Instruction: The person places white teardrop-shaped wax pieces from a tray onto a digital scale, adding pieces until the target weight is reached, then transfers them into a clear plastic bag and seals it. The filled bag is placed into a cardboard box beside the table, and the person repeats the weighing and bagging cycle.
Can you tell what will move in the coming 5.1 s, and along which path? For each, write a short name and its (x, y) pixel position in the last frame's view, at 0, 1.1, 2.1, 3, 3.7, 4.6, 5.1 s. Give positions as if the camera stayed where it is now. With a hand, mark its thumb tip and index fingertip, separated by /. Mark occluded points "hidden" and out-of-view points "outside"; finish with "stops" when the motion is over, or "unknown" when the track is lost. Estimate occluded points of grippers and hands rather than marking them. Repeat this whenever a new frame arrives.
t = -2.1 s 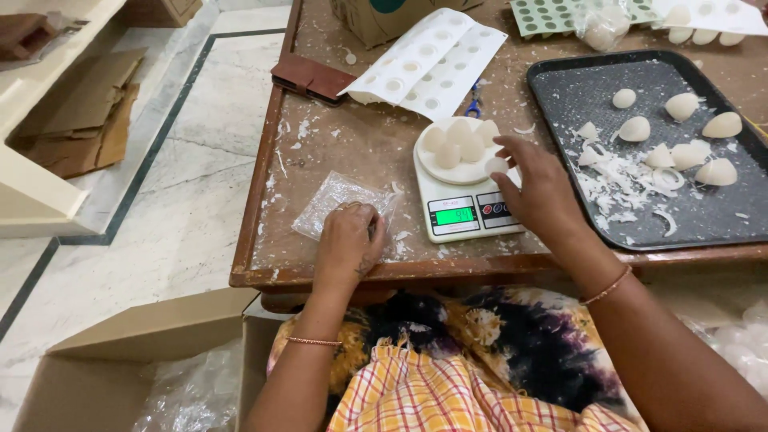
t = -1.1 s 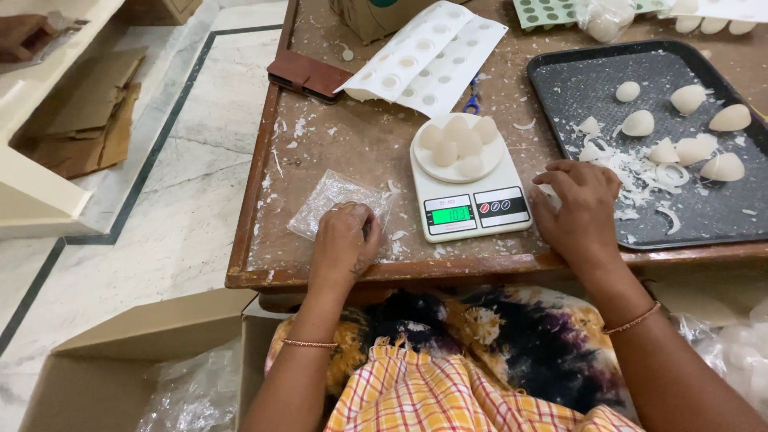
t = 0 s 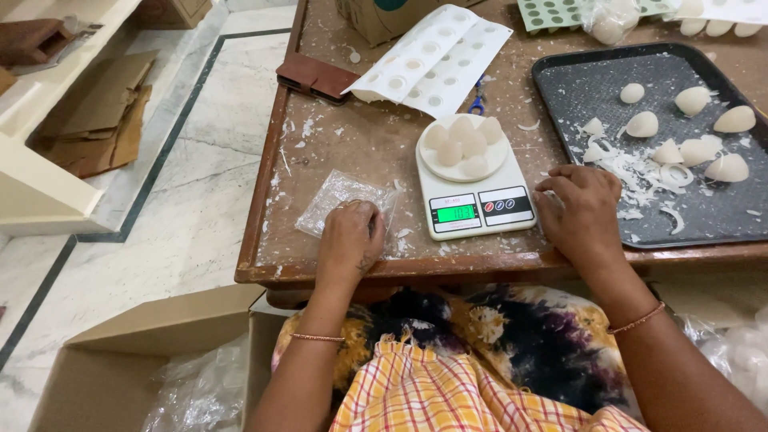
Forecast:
clear zip bag: (343, 204) (363, 215) (370, 221) (355, 230) (329, 214) (361, 222) (358, 221)
white teardrop wax piece: (449, 152) (449, 152) (380, 214) (362, 237) (338, 220) hidden hidden
white teardrop wax piece: (474, 144) (474, 144) (474, 144) (476, 143) (400, 190) hidden hidden
white teardrop wax piece: (490, 130) (490, 130) (490, 130) (490, 130) (490, 130) (491, 128) (419, 155)
left hand: (380, 215)/(374, 219) (339, 206)/(339, 204) (354, 203)/(352, 211) (348, 224)/(366, 212) (303, 205)/(302, 170) (351, 225)/(355, 187) (350, 235)/(352, 186)
right hand: (538, 197)/(541, 191) (417, 256)/(388, 236) (375, 221)/(379, 200) (467, 154)/(482, 134) (400, 207)/(404, 172) (483, 136)/(486, 106) (414, 176)/(426, 147)

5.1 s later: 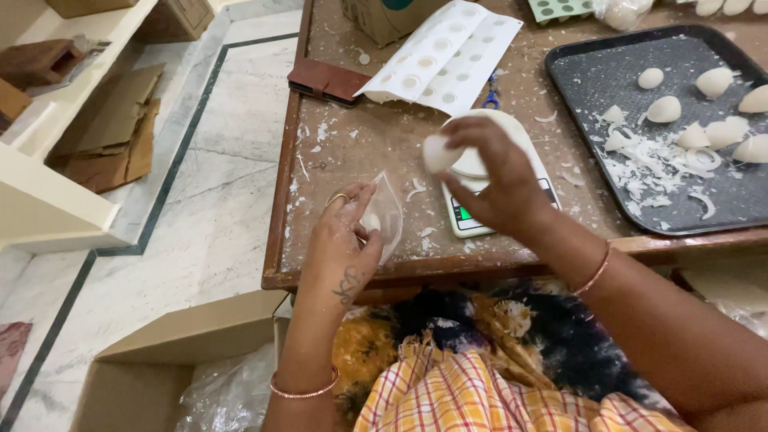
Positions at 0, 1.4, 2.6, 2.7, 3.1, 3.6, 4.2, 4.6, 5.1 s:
clear zip bag: (380, 221) (376, 218) (386, 223) (383, 222) (381, 219) (383, 224) (383, 227) (388, 230) (398, 229)
white teardrop wax piece: hidden hidden (455, 135) (447, 135) (381, 219) hidden hidden hidden hidden
left hand: (375, 235)/(374, 186) (363, 224)/(367, 179) (369, 234)/(379, 198) (373, 235)/(376, 190) (368, 238)/(373, 184) (360, 238)/(377, 189) (351, 225)/(378, 177) (342, 211)/(342, 173) (371, 226)/(362, 209)
right hand: (437, 174)/(450, 144) (454, 148)/(453, 120) (462, 144)/(451, 126) (451, 150)/(446, 124) (407, 221)/(408, 209) (487, 168)/(482, 154) (432, 203)/(401, 194) (430, 217)/(426, 211) (441, 201)/(434, 177)

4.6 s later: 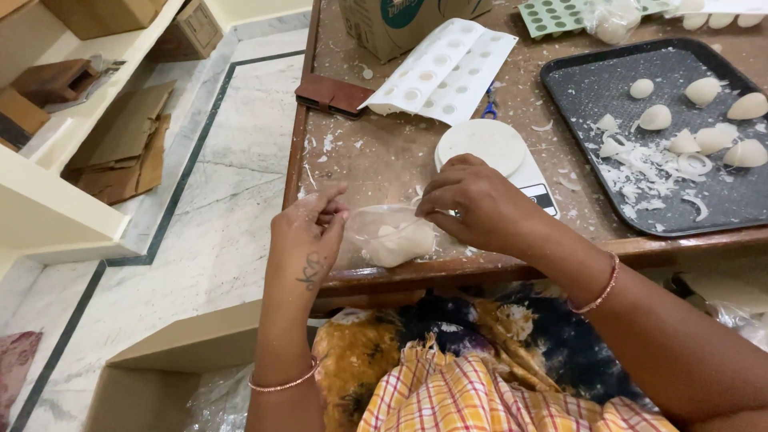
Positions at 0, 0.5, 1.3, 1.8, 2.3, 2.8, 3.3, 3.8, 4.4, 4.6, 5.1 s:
clear zip bag: (389, 235) (399, 235) (401, 233) (400, 241) (403, 241) (405, 242) (407, 242) (412, 243) (415, 240) (419, 241) (424, 242)
left hand: (345, 218)/(344, 181) (372, 232)/(364, 216) (368, 227)/(362, 223) (374, 228)/(363, 232) (378, 228)/(369, 229) (396, 226)/(389, 223) (395, 224)/(389, 223) (400, 225)/(399, 223) (400, 224)/(402, 220) (408, 224)/(406, 220) (415, 223)/(415, 220)
right hand: (429, 222)/(425, 216) (440, 206)/(433, 184) (447, 203)/(447, 196) (423, 227)/(425, 219) (423, 226)/(429, 221) (424, 225)/(430, 223) (421, 223)/(423, 221) (419, 225)/(426, 218) (424, 226)/(428, 217) (426, 224)/(433, 221) (433, 224)/(437, 219)

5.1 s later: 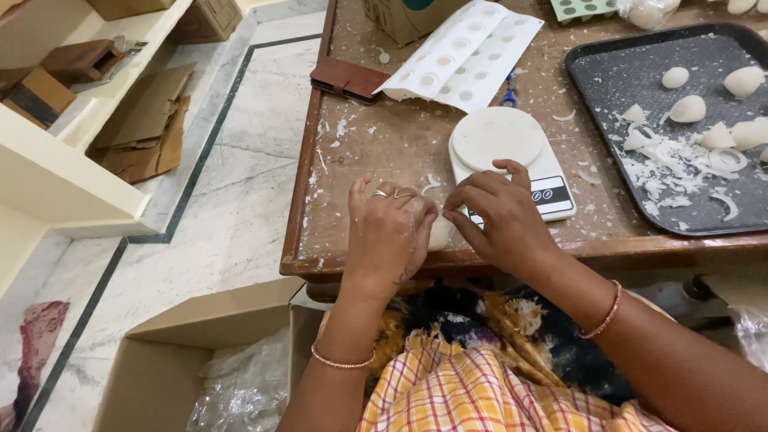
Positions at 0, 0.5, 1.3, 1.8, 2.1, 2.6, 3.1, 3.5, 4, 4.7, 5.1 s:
clear zip bag: (440, 233) (445, 229) (429, 229) (422, 230) (424, 232) (428, 231) (419, 227) (429, 238) (468, 250) (534, 262) (561, 271)
left hand: (432, 213)/(432, 211) (443, 217)/(440, 212) (407, 225)/(398, 222) (385, 234)/(375, 235) (397, 235)/(389, 233) (411, 229)/(402, 230) (407, 222)/(410, 217) (414, 217)/(413, 217) (467, 266)/(466, 251) (534, 307)/(515, 254) (550, 323)/(533, 245)
right hand: (450, 215)/(455, 210) (464, 214)/(471, 208) (475, 215)/(480, 212) (471, 215)/(478, 209) (470, 217)/(478, 212) (457, 223)/(464, 217) (457, 226)/(463, 201) (461, 284)/(444, 232) (516, 301)/(499, 251) (575, 324)/(543, 265) (606, 325)/(573, 266)

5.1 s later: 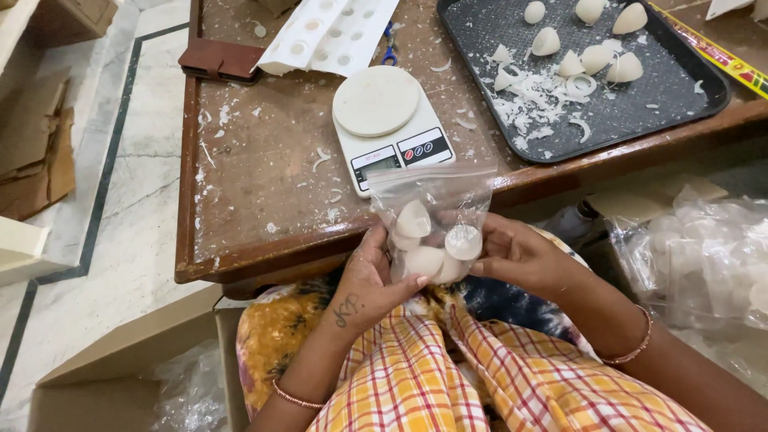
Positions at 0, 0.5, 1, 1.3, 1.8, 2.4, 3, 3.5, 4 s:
clear zip bag: (432, 228) (436, 237) (432, 237) (433, 242) (433, 243) (433, 240) (434, 240) (429, 241) (469, 256)
left hand: (427, 279)/(408, 209) (425, 286)/(411, 226) (414, 290)/(406, 232) (417, 290)/(405, 233) (413, 288)/(407, 234) (417, 281)/(406, 232) (415, 279)/(409, 230) (416, 290)/(408, 235) (444, 312)/(443, 242)
right hand: (473, 270)/(444, 221) (468, 266)/(453, 247) (465, 267)/(448, 248) (459, 277)/(445, 249) (455, 281)/(442, 250) (452, 286)/(439, 243) (452, 286)/(440, 241) (451, 289)/(438, 243) (484, 278)/(468, 243)

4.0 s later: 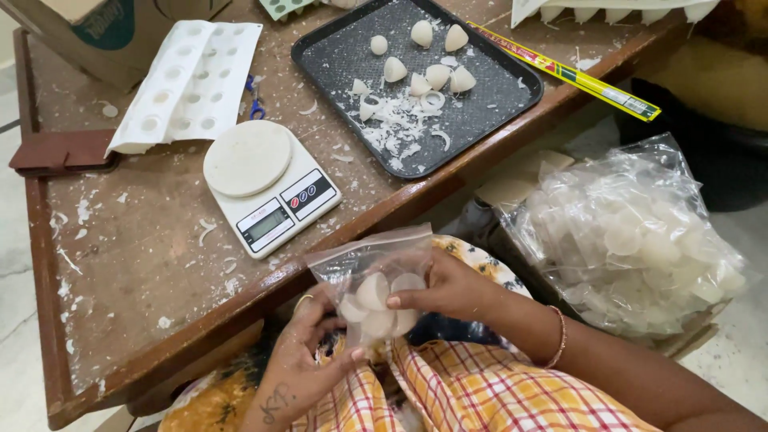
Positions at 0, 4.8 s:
left hand: (365, 353)/(346, 282) outside
right hand: (392, 307)/(371, 276) (366, 264)/(347, 207)

